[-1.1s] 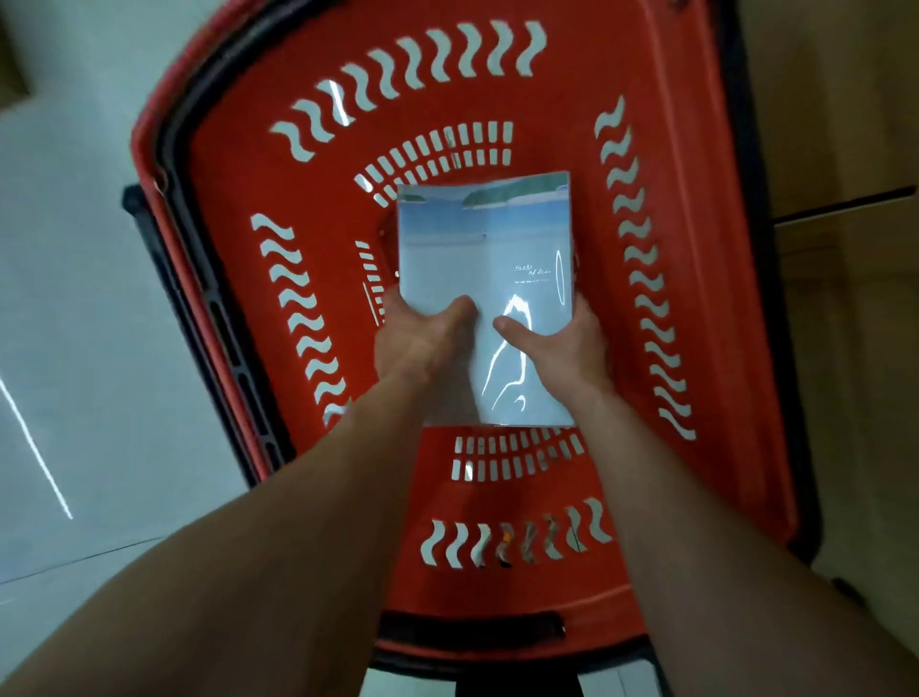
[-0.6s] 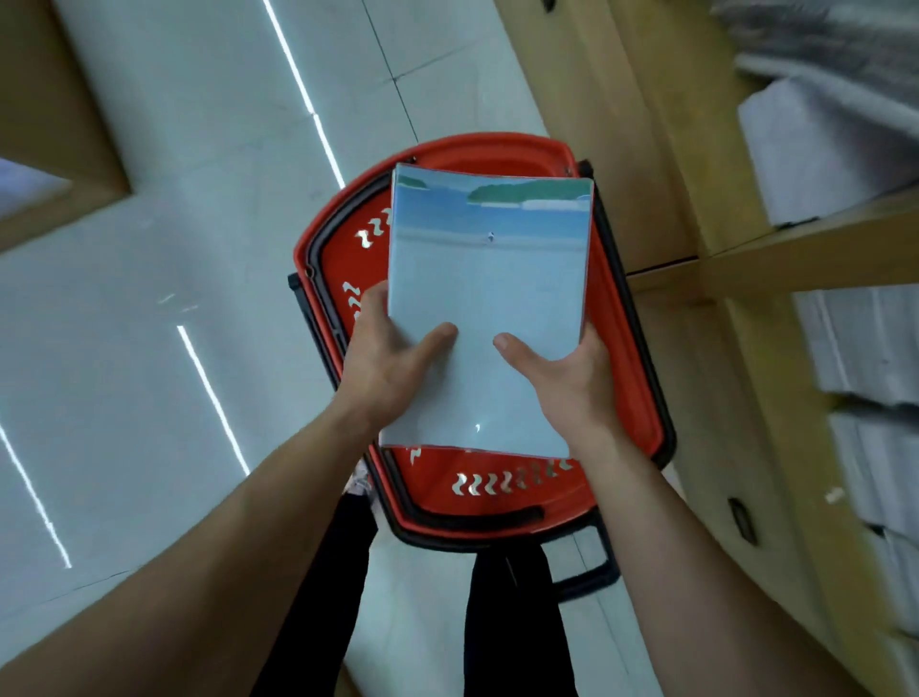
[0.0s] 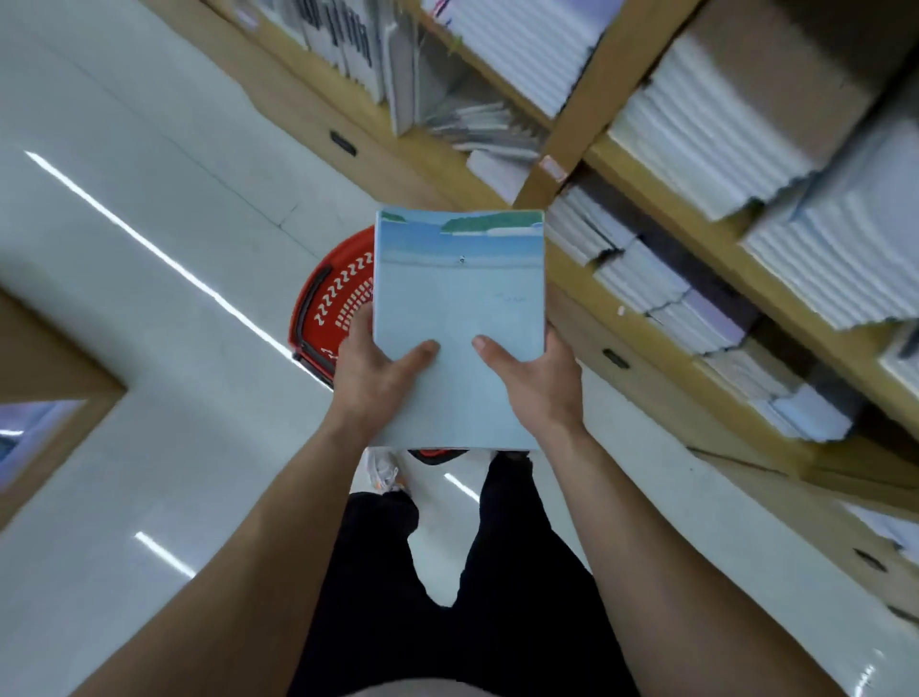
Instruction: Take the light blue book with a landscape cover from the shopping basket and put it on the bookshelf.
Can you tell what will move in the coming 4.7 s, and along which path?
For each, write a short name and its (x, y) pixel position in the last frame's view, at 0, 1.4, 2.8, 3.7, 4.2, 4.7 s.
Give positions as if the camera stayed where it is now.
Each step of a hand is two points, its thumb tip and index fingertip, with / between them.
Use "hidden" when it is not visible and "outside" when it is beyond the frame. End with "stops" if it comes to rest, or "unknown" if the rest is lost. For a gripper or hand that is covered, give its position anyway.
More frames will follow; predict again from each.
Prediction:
light blue book with a landscape cover: (458, 328) outside outside outside outside outside
left hand: (433, 341)/(392, 303) outside outside outside outside outside
right hand: (477, 339)/(506, 325) outside outside outside outside outside

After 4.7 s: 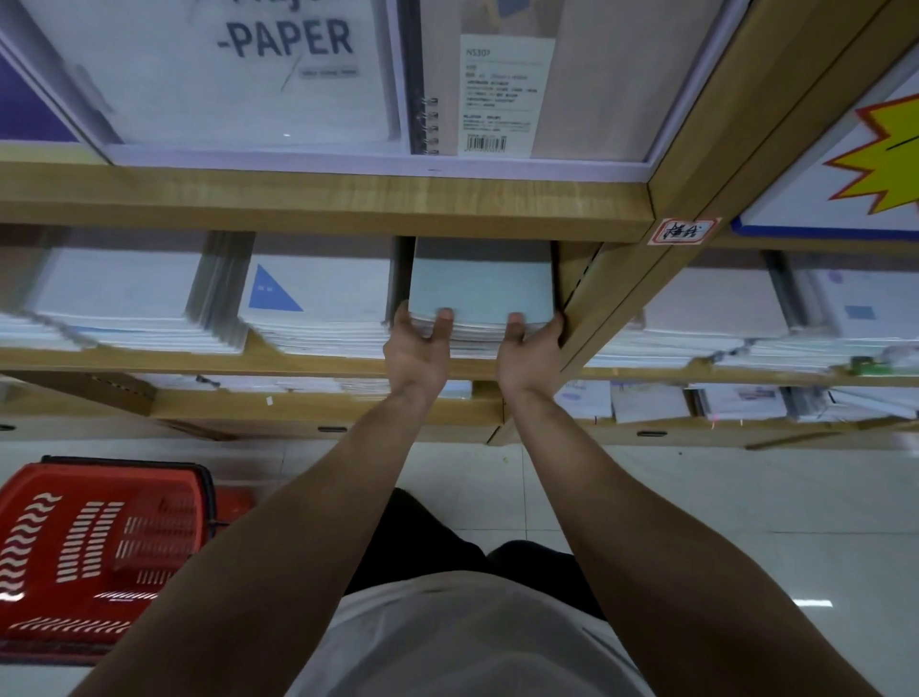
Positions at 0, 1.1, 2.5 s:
left hand: (447, 306)/(423, 310) (439, 342)/(418, 319) (318, 342)/(286, 282)
right hand: (517, 310)/(552, 313) (476, 339)/(484, 287) (393, 346)/(425, 285)

